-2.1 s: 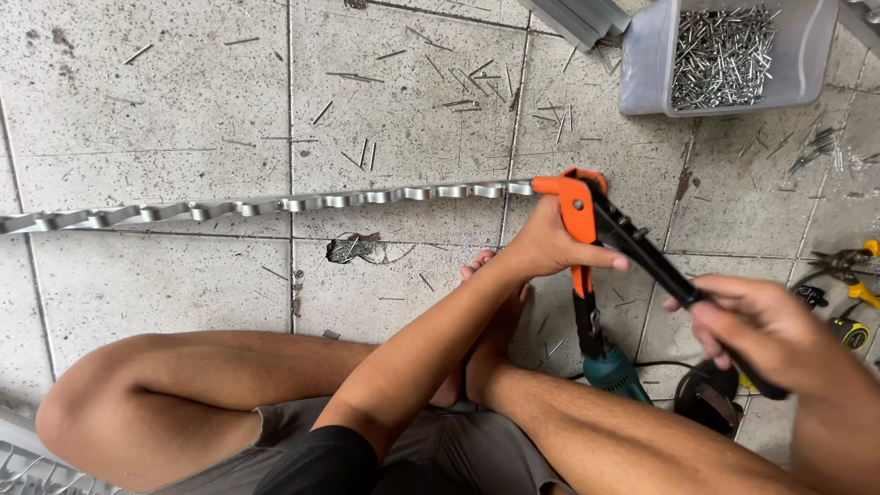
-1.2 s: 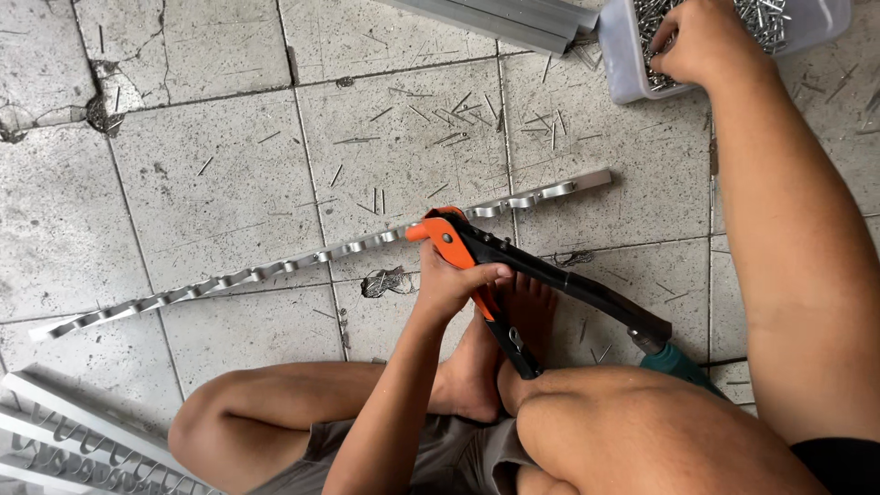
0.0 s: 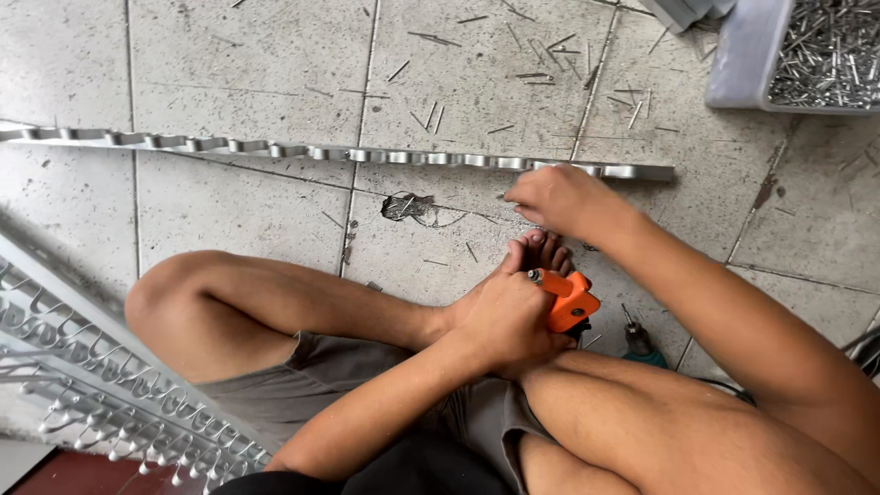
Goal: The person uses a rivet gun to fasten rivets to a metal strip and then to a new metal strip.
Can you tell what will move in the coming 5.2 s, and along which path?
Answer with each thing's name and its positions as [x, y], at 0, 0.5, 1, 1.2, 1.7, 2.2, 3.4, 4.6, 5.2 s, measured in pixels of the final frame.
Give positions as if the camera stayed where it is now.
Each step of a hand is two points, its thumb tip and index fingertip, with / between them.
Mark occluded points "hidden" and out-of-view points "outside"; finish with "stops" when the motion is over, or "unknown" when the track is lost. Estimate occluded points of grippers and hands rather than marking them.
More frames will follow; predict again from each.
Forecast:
orange and black rivet gun: [567, 305] [573, 297] [588, 297] [596, 303] [645, 257] [584, 240] [629, 243] [621, 256] [640, 256]
metal strip with wavy hooks: [360, 155] [360, 155] [360, 155] [360, 155] [360, 155] [357, 163] [377, 171] [385, 168] [397, 169]
small silver rivet: [506, 197] [530, 189] [543, 233] [557, 242] [572, 181] hidden hidden hidden hidden
left hand: [573, 344]/[544, 310] [568, 339]/[544, 305] [580, 331]/[565, 293] [586, 336]/[570, 293] [677, 225]/[661, 216] [594, 175]/[603, 168] [629, 172]/[645, 207] [626, 184]/[633, 218] [678, 226]/[661, 222]
right hand: [521, 206]/[523, 204] [532, 208]/[535, 188] [560, 239]/[528, 219] [569, 249]/[538, 230] [617, 356]/[625, 294] [592, 281]/[585, 289] [612, 305]/[626, 310] [589, 323]/[613, 332] [620, 322]/[640, 347]

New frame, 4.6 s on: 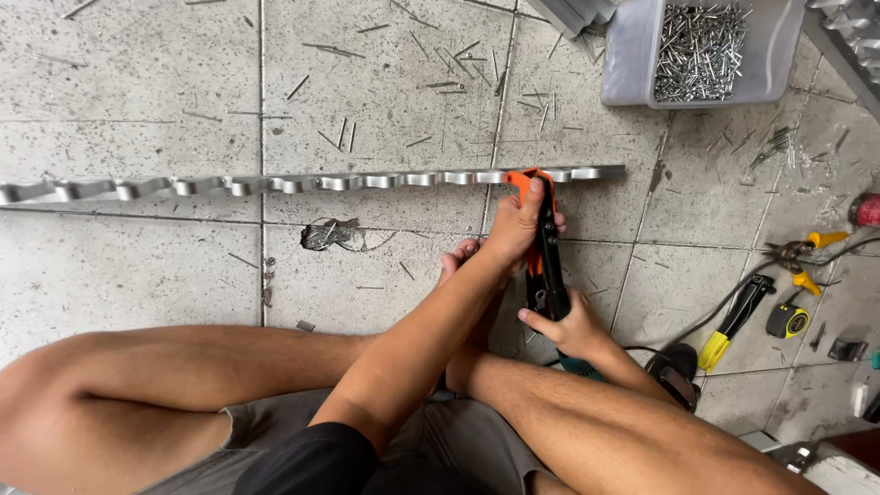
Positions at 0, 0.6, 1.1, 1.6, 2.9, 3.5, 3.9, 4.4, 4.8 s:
orange and black rivet gun: [545, 245] [563, 245] [513, 220] [537, 220] [582, 271] [582, 234] [522, 245] [541, 246] [530, 250]
small silver rivet: hidden hidden hidden hidden [596, 213] [517, 144] hidden hidden hidden
left hand: [541, 176]/[551, 207] [593, 213]/[577, 210] [532, 220]/[513, 177] [570, 245]/[540, 180] [555, 271]/[566, 252] [611, 191]/[586, 200] [541, 182]/[539, 177] [532, 174]/[552, 196] [523, 180]/[535, 209]
right hand: [524, 313]/[547, 318] [553, 309]/[574, 330] [675, 67]/[673, 54] unknown

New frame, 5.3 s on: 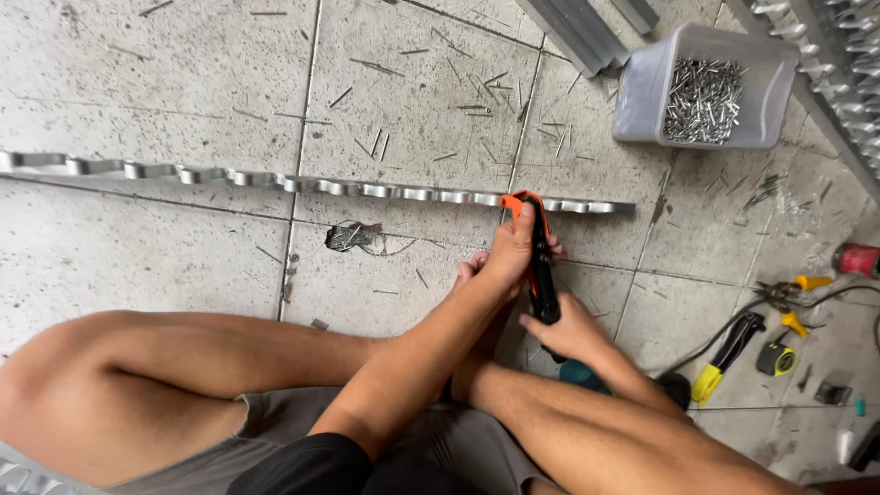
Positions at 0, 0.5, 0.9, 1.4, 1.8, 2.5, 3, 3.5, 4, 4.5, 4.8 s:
orange and black rivet gun: [539, 258] [539, 256] [544, 267] [537, 258] [541, 269] [542, 248] [570, 250] [511, 227] [519, 235] [586, 290] [595, 300]
metal strip with wavy hooks: [309, 184] [315, 185] [305, 189] [310, 198] [313, 206] [326, 161] stops
small silver rivet: hidden hidden hidden hidden hidden hidden hidden hidden hidden [577, 218] [575, 247]
left hand: [532, 200]/[545, 229] [529, 196]/[545, 227] [529, 200]/[540, 230] [525, 198]/[544, 230] [527, 197]/[543, 230] [551, 187]/[555, 221] [583, 257]/[570, 233] [523, 232]/[505, 201] [546, 237]/[515, 215] [585, 320]/[555, 290] [580, 333]/[562, 300]
right hand: [526, 315]/[537, 318] [525, 305]/[548, 316] [556, 337]/[556, 321] [531, 311]/[538, 328] [534, 335]/[549, 326] [517, 301]/[535, 313] [590, 334]/[604, 348] [679, 116]/[678, 106] [675, 109]/[669, 108] [583, 230]/[565, 196] [589, 250]/[564, 221]

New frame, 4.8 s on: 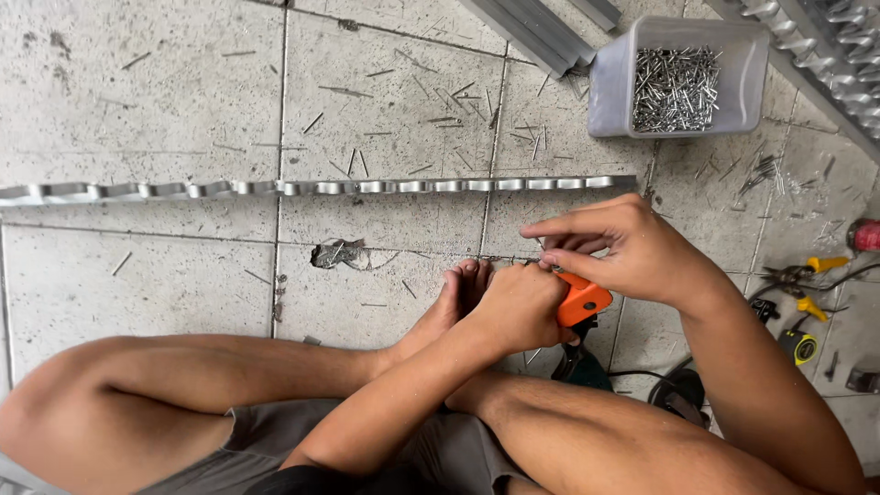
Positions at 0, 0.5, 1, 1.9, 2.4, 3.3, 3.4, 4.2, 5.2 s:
orange and black rivet gun: [580, 302] [589, 302] [558, 259] [528, 249] [525, 248] [516, 253] [519, 260] [517, 253] [505, 235]
metal strip with wavy hooks: [314, 188] [314, 188] [314, 188] [311, 184] [306, 182] [297, 191] [302, 188] [307, 196] [330, 194]
small silver rivet: [539, 253] [562, 256] [473, 190] hidden hidden hidden hidden hidden hidden
left hand: [567, 336]/[548, 305] [570, 336]/[561, 297] [602, 231]/[572, 229] [521, 190]/[530, 189] [489, 177]/[529, 193] [487, 190]/[514, 212] [489, 188]/[516, 213] [479, 193]/[511, 217] [518, 228]/[503, 219]
right hand: [554, 255]/[526, 229] [566, 258]/[541, 233] [615, 323]/[582, 227] [512, 288]/[516, 283] [515, 291]/[524, 302] [540, 323]/[538, 307] [524, 322]/[532, 311] [510, 317]/[533, 316] [651, 160]/[645, 161]

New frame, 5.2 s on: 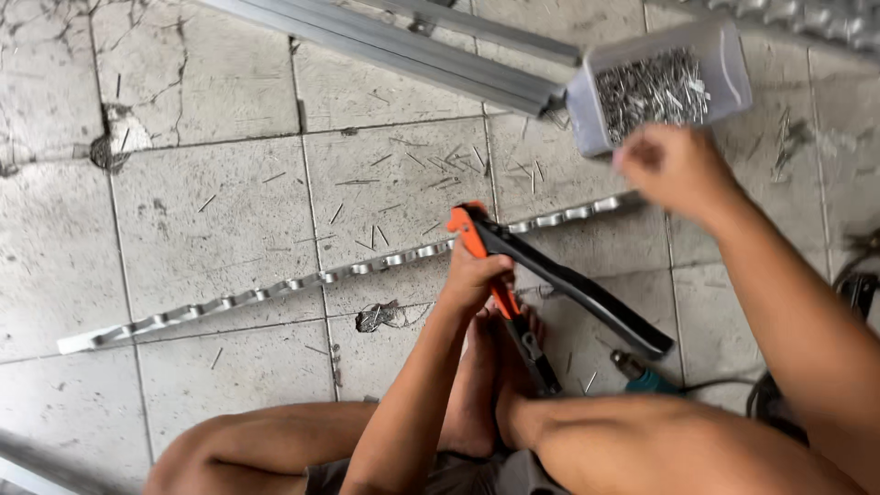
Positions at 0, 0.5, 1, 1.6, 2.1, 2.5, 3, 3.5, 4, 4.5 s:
orange and black rivet gun: [506, 271] [468, 287] [550, 327] [565, 352] [495, 300] [541, 264] [550, 288] [548, 290] [537, 280] [539, 280]
small silver rivet: hidden hidden [537, 223] [500, 308] [414, 273] [469, 213] hidden hidden hidden hidden
left hand: [514, 263]/[504, 257] [479, 278]/[462, 278] [574, 358]/[548, 330] [576, 395]/[554, 321] [534, 287]/[505, 266] [477, 267]/[447, 233] [483, 256]/[474, 247] [481, 258]/[476, 250] [487, 263]/[471, 243] [497, 233]/[532, 252]
right hand: [627, 173]/[621, 175] [623, 89]/[626, 83] [548, 215]/[547, 209] [514, 310]/[484, 294] [550, 354]/[516, 268] [552, 313]/[553, 305] [574, 308]/[566, 312] [578, 310]/[567, 308] [551, 322]/[575, 323] [562, 330]/[578, 333]

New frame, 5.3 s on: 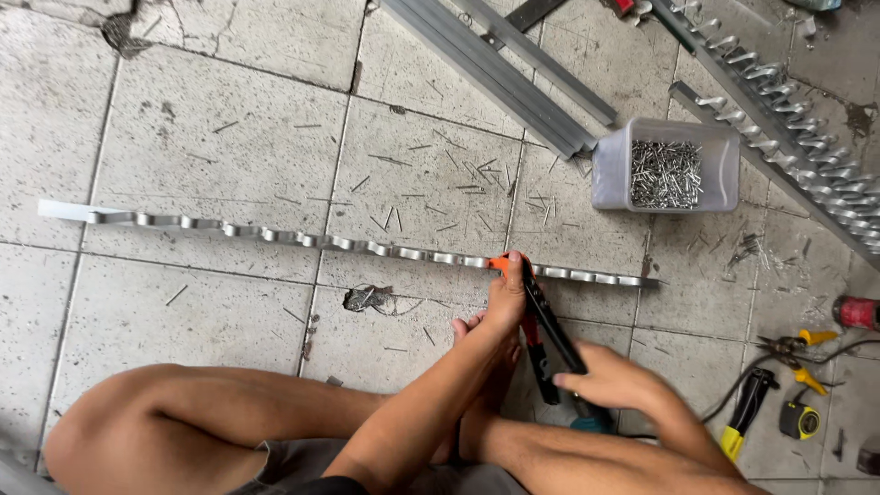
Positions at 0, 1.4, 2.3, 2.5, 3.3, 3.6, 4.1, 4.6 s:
orange and black rivet gun: [536, 319] [530, 314] [487, 297] [491, 296] [557, 343] [550, 351] [529, 304] [581, 253]
metal strip with wavy hooks: [357, 245] [364, 244] [424, 245] stops
small silver rivet: hidden hidden hidden hidden [545, 270] [543, 286] [450, 248] [529, 193]
left hand: [513, 253]/[532, 283] [523, 252]/[539, 286] [498, 293]/[479, 276] [499, 284]/[479, 273] [550, 368]/[537, 326] [544, 378]/[530, 335] [564, 295]/[534, 276] [634, 259]/[594, 236]
right hand: [557, 380]/[556, 367] [524, 365]/[542, 370] [642, 179]/[637, 170] [640, 186]/[641, 176] [555, 273]/[544, 264] [550, 288]/[523, 267] [557, 360]/[537, 306] [548, 327]/[542, 310]

